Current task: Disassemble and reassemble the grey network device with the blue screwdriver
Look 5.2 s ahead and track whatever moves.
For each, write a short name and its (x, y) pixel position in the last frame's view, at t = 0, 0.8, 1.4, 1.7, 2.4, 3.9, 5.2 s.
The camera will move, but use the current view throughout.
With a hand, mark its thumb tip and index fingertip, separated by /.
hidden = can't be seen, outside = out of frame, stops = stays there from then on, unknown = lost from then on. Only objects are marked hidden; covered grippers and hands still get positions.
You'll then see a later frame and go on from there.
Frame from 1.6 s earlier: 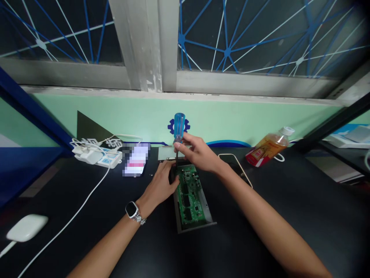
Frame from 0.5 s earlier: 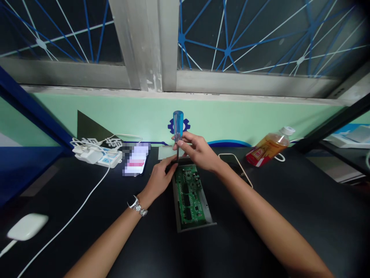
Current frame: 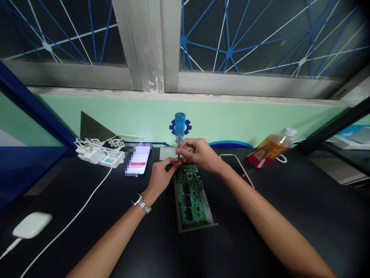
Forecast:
blue-handled screwdriver: (180, 138) (177, 140) (179, 140) (179, 140) (179, 142) (186, 137) (225, 164)
left hand: (180, 163)/(182, 163) (182, 164)/(184, 164) (180, 164)/(182, 165) (182, 163)/(184, 163) (179, 165)/(180, 169) (173, 164)/(176, 161) (178, 181)/(180, 180)
right hand: (177, 152)/(180, 153) (175, 156)/(177, 157) (174, 160)/(175, 159) (176, 157)/(177, 158) (173, 162)/(172, 161) (181, 151)/(179, 154) (209, 169)/(214, 167)

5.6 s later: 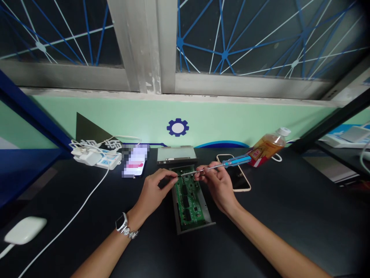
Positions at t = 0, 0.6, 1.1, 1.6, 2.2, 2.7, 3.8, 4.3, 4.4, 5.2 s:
blue-handled screwdriver: (220, 165) (218, 166) (224, 165) (222, 165) (222, 165) (229, 162) (220, 143) (192, 138) stops
grey network device with green circuit board: (191, 198) (191, 198) (191, 198) (191, 198) (191, 198) (192, 201) (193, 206) (190, 197) stops
small screw: (178, 177) (176, 177) hidden hidden hidden (152, 177) stops
left hand: (176, 180)/(177, 177) (173, 179)/(175, 179) (156, 172)/(158, 172) (152, 175)/(156, 173) (153, 176)/(156, 178) (172, 204)/(181, 200) (182, 172)/(187, 171) (173, 168)/(178, 167) stops
right hand: (207, 169)/(212, 168) (207, 170)/(212, 169) (210, 167)/(217, 166) (207, 168)/(213, 167) (207, 168)/(214, 168) (215, 165)/(221, 164) (208, 150)/(205, 155) (184, 148)/(186, 157) stops

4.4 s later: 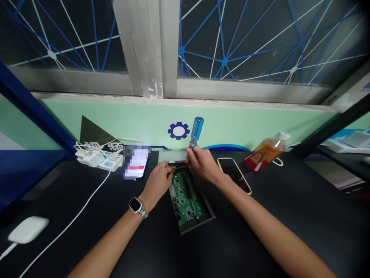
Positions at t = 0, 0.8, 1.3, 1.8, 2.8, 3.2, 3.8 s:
left hand: (174, 171)/(179, 169) (174, 170)/(178, 169) (174, 171)/(178, 170) (174, 170)/(178, 169) (175, 170)/(179, 169) (188, 166)/(193, 161) (189, 165)/(192, 163)
right hand: (186, 151)/(187, 160) (187, 150)/(188, 159) (186, 150)/(188, 157) (185, 150)/(186, 160) (187, 149)/(188, 160) (188, 151)/(185, 156) (184, 144)/(196, 148)

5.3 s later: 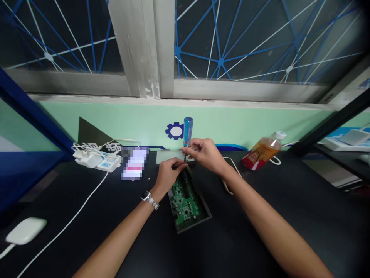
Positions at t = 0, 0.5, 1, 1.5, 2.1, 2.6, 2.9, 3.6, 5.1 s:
blue-handled screwdriver: (187, 141) (189, 140) (185, 140) (185, 140) (185, 141) (187, 142) (186, 139) (188, 140) (219, 168)
left hand: (187, 164)/(186, 165) (189, 165)/(190, 161) (188, 164)/(186, 165) (187, 162)/(187, 161) (185, 164)/(188, 164) (187, 163)/(188, 166) (188, 164)/(190, 162) (189, 164)/(190, 165) (175, 188)/(176, 184)
right hand: (183, 150)/(186, 154) (184, 150)/(184, 153) (183, 155)/(184, 155) (182, 157)/(181, 158) (183, 157)/(184, 157) (180, 158)/(179, 157) (184, 155)/(185, 154) (183, 155)/(184, 154) (204, 174)/(209, 173)

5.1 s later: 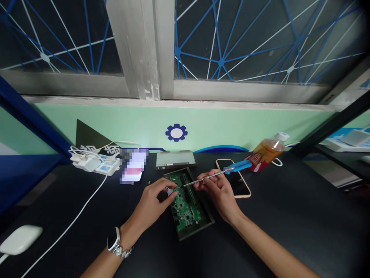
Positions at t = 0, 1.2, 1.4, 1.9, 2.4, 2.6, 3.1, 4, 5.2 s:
blue-handled screwdriver: (222, 172) (216, 177) (215, 177) (221, 174) (221, 173) (220, 174) (218, 174) (219, 173) (179, 144)
left hand: (176, 192)/(177, 188) (173, 191)/(176, 191) (171, 191)/(175, 191) (150, 182)/(154, 184) (154, 184)/(158, 177) (157, 182)/(160, 179) (159, 181)/(161, 183) (156, 180)/(161, 176) (171, 173)/(180, 171)
right hand: (206, 178)/(211, 177) (204, 181)/(208, 179) (205, 180)/(209, 178) (207, 178)/(212, 177) (206, 179)/(211, 178) (205, 180)/(211, 178) (204, 180)/(210, 179) (205, 179)/(210, 178) (172, 157)/(176, 164)

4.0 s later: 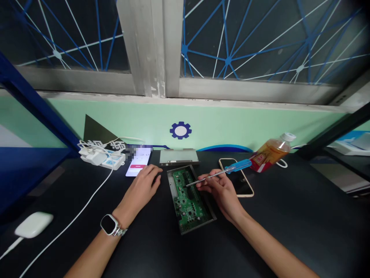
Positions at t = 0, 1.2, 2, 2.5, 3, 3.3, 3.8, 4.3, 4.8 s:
blue-handled screwdriver: (223, 171) (184, 141) (183, 141) stops
left hand: (160, 176)/(165, 172) (174, 170)/(183, 168) (173, 170)/(183, 168) (174, 170)/(183, 168) (178, 168)/(183, 164) (180, 167)/(184, 164) (175, 171)/(183, 168) (176, 171)/(183, 169) (180, 166)/(184, 163)
right hand: (208, 176)/(213, 176) (177, 154)/(180, 161) (177, 153)/(180, 160) (177, 154)/(179, 160) (175, 155)/(174, 155) (173, 148)/(185, 150) (175, 147)/(185, 151) (176, 147)/(181, 150) (176, 152)/(179, 151)

